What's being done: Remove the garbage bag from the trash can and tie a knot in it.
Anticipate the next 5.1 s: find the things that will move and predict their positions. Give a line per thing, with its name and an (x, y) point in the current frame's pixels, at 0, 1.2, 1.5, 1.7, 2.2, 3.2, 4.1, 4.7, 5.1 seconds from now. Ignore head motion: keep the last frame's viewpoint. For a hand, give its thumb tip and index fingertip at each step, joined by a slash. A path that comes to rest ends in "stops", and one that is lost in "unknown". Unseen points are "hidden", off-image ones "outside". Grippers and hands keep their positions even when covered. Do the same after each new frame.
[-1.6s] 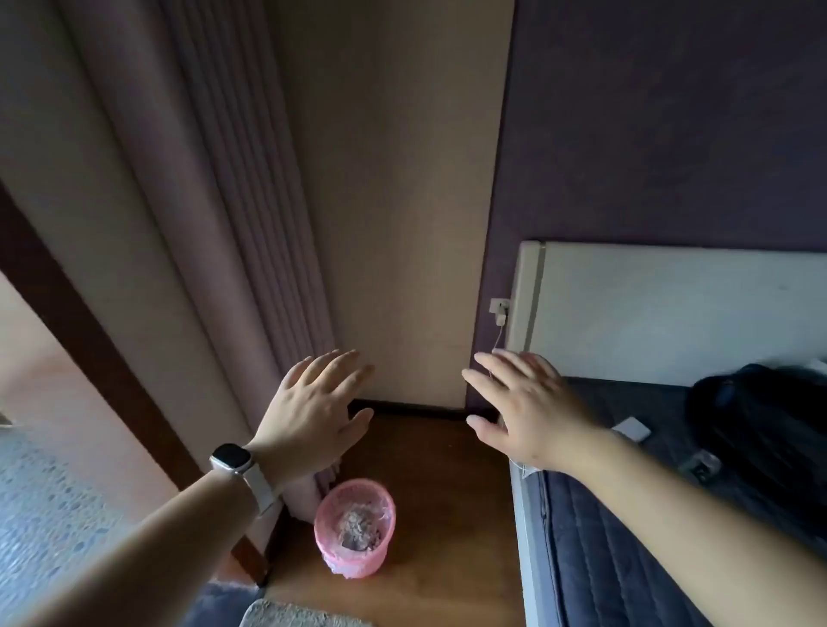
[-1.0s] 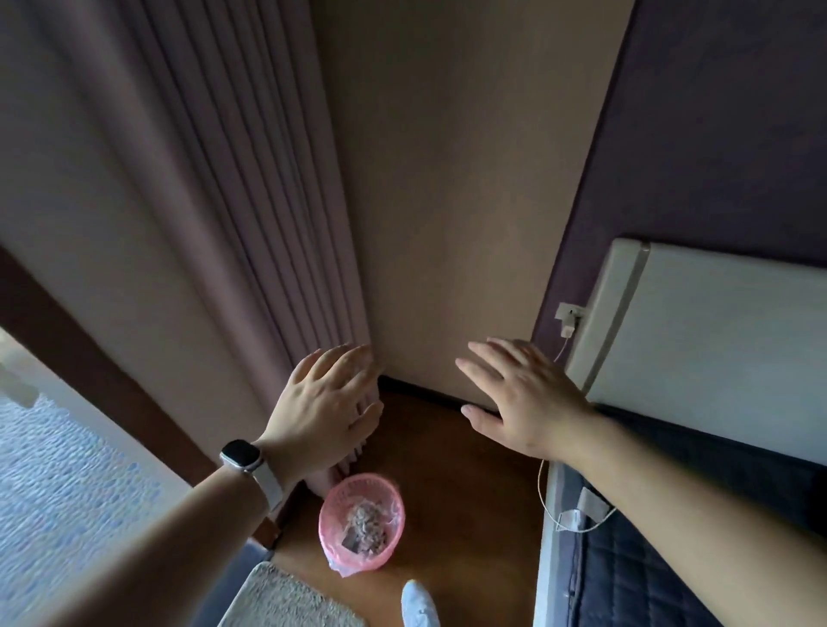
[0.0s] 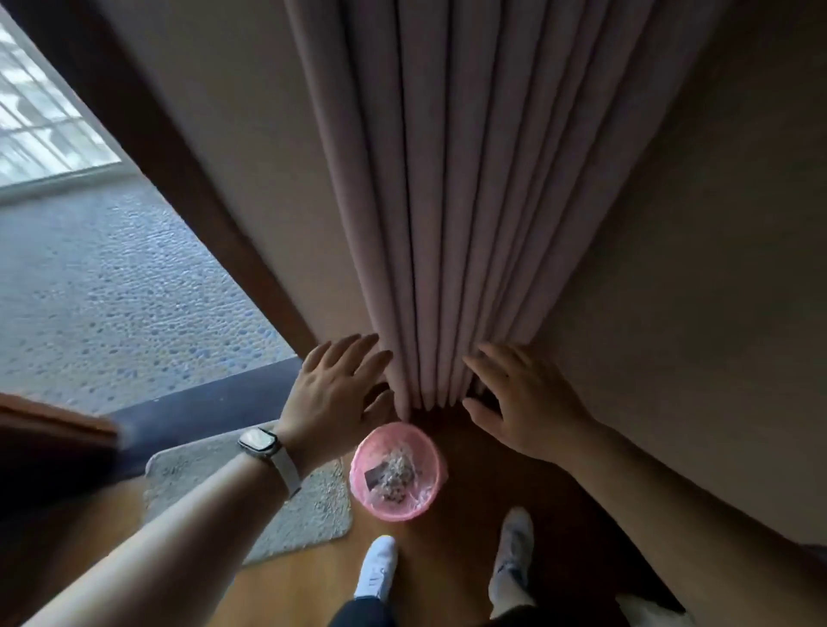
left hand: (389, 394)/(386, 355) (361, 498)/(351, 482) (354, 489)/(351, 479) (361, 487)/(351, 472) (356, 489)/(352, 488) (358, 497)/(355, 496) (364, 509)/(348, 503) (361, 513)/(356, 524) (363, 506)/(367, 517)
right hand: (467, 402)/(471, 360) (435, 489)/(435, 469) (443, 470)/(449, 449) (442, 472)/(450, 456) (444, 475)/(440, 473) (436, 476)/(440, 475) (432, 488)/(442, 471) (433, 491)/(434, 493) (432, 486)/(437, 491)

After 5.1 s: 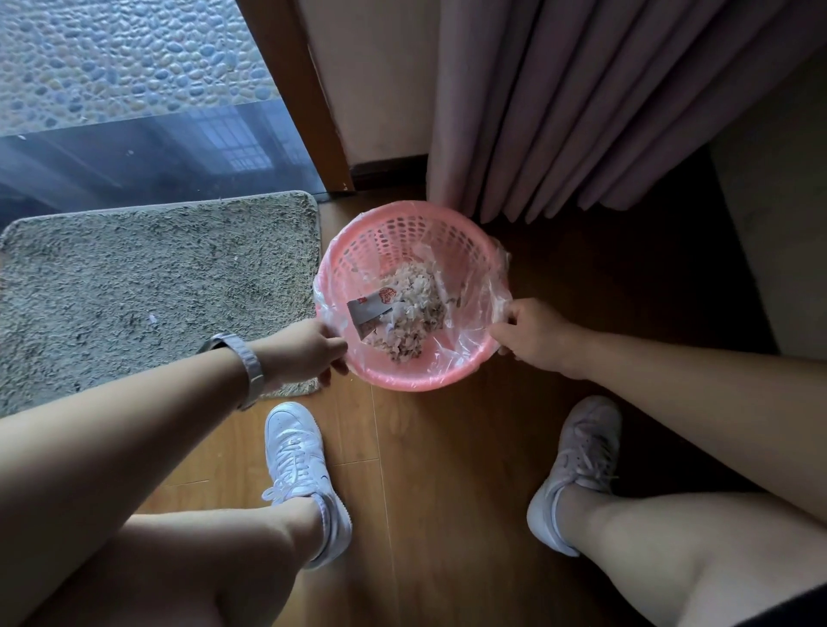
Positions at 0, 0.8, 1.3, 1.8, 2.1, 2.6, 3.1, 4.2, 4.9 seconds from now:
translucent plastic garbage bag with scraps: (411, 305) (406, 301) (406, 296) (406, 288) (404, 288) (403, 280) (405, 277) (456, 394) hidden
left hand: (340, 346)/(345, 367) (370, 362)/(366, 361) (366, 374)/(375, 364) (339, 284)/(328, 301) (313, 260)/(314, 274) (325, 202)/(321, 216) (342, 169)/(337, 181) unknown
right hand: (494, 332)/(503, 343) (468, 325)/(472, 311) (462, 365)/(465, 364) (486, 297)/(489, 296) (476, 254)/(492, 252) (469, 268)/(476, 274) (476, 245)/(490, 253) (550, 96)/(546, 147) unknown

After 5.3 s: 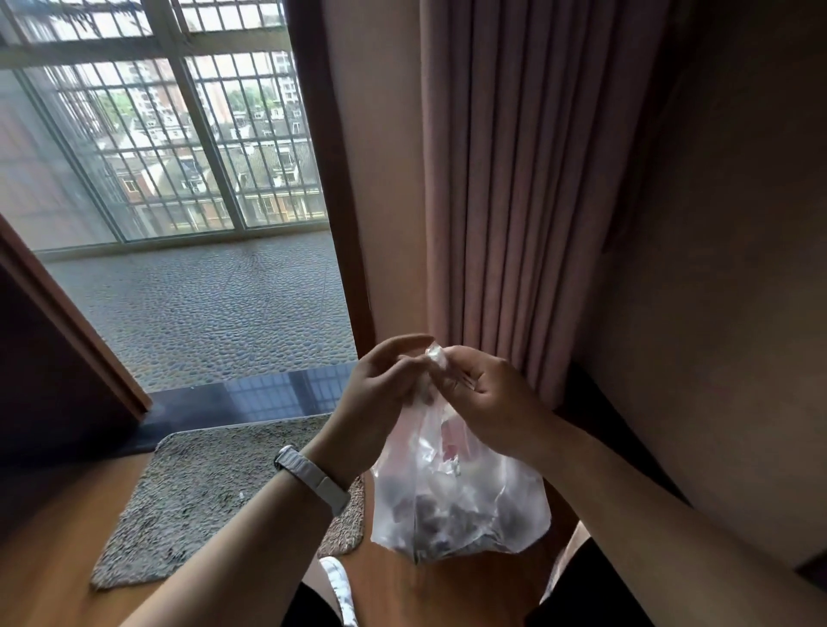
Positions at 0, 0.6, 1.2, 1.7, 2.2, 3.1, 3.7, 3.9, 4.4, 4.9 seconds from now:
translucent plastic garbage bag with scraps: (455, 485) (465, 470) (463, 481) (459, 454) (462, 460) (452, 459) (455, 458) (462, 460) (433, 418) (414, 402)
left hand: (431, 360)/(436, 341) (440, 332)/(441, 337) (458, 355)/(426, 341) (447, 358)/(436, 326) (443, 356)/(418, 356) (432, 350)/(430, 356) (431, 338)/(441, 331) (431, 336)/(434, 338) (353, 347)/(351, 350) (365, 321)/(367, 329)
right hand: (430, 365)/(423, 375) (441, 348)/(441, 336) (448, 313)/(453, 318) (451, 329)/(450, 339) (442, 333)/(447, 333) (428, 364)/(435, 347) (442, 347)/(443, 344) (446, 346)/(447, 351) (497, 338)/(496, 348) (484, 323)/(482, 331)

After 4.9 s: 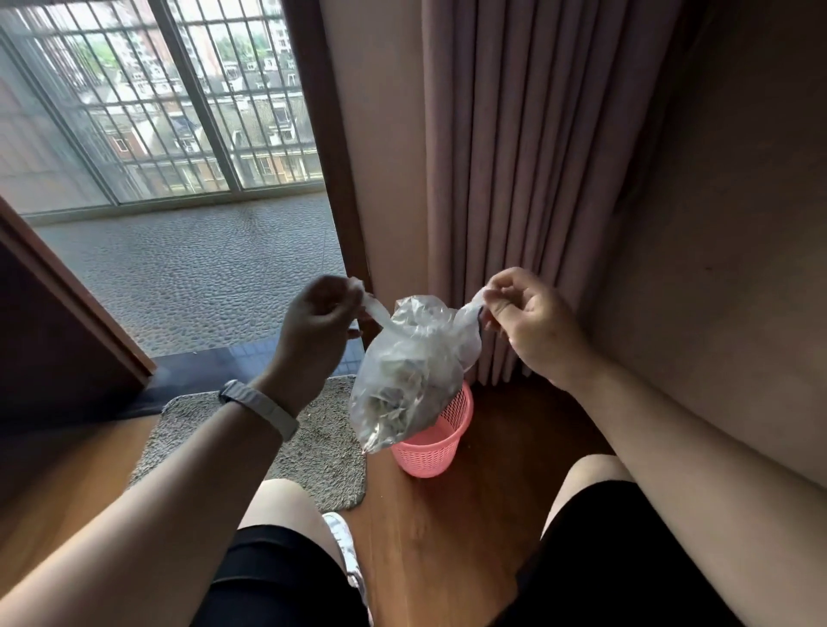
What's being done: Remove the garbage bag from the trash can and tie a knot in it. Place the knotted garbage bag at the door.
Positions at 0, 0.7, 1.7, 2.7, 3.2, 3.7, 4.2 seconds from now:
translucent plastic garbage bag with scraps: (411, 371) (400, 332) outside outside outside outside hidden
left hand: (359, 287)/(362, 295) (399, 259)/(397, 258) outside outside outside outside unknown
right hand: (485, 289)/(483, 297) (396, 250)/(400, 245) outside outside outside outside unknown

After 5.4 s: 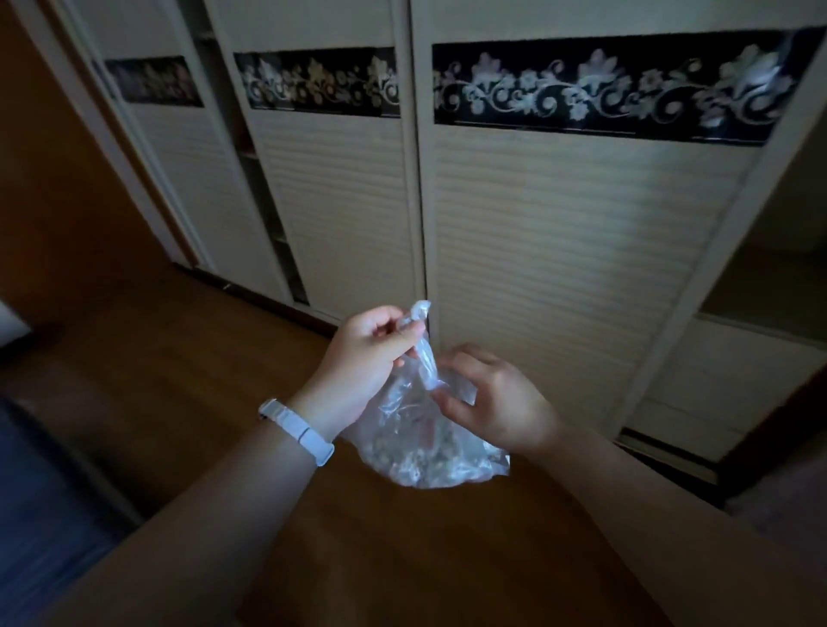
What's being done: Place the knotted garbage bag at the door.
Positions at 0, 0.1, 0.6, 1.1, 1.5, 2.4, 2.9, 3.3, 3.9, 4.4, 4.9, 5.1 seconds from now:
translucent plastic garbage bag with scraps: (420, 430) (399, 413) (292, 303) (243, 273) (212, 238) (47, 234) (1, 238) outside outside outside outside outside
left hand: (421, 323)/(420, 339) (395, 304)/(395, 315) (263, 215)/(260, 225) (214, 189)/(218, 194) (183, 163)/(189, 174) outside/(2, 170) outside outside outside outside outside outside
right hand: (434, 392)/(432, 363) (408, 365)/(408, 345) (276, 258)/(275, 247) (226, 227)/(228, 223) (194, 191)/(190, 192) (14, 190)/(10, 190) outside outside outside outside outside outside

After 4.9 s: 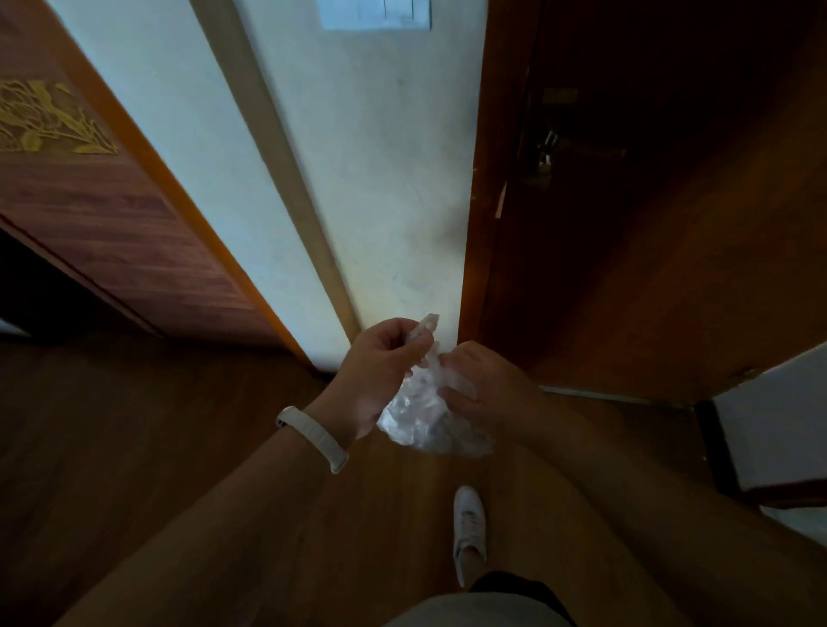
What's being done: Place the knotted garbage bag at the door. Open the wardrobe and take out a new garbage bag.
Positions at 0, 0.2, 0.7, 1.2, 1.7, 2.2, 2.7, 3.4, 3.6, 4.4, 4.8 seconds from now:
translucent plastic garbage bag with scraps: (426, 412) (425, 363) (406, 367) (403, 380) (402, 386) (402, 386) (402, 386) hidden hidden hidden hidden
left hand: (430, 328)/(436, 345) (428, 286)/(431, 297) (407, 314)/(408, 321) (399, 354)/(400, 354) (391, 353)/(391, 348) (389, 324)/(394, 308) (428, 290)/(442, 271) outside unknown
right hand: (436, 388)/(434, 358) (433, 334)/(430, 312) (414, 349)/(412, 335) (411, 377)/(408, 363) (410, 366)/(415, 360) (413, 327)/(421, 316) (460, 298)/(489, 286) outside unknown

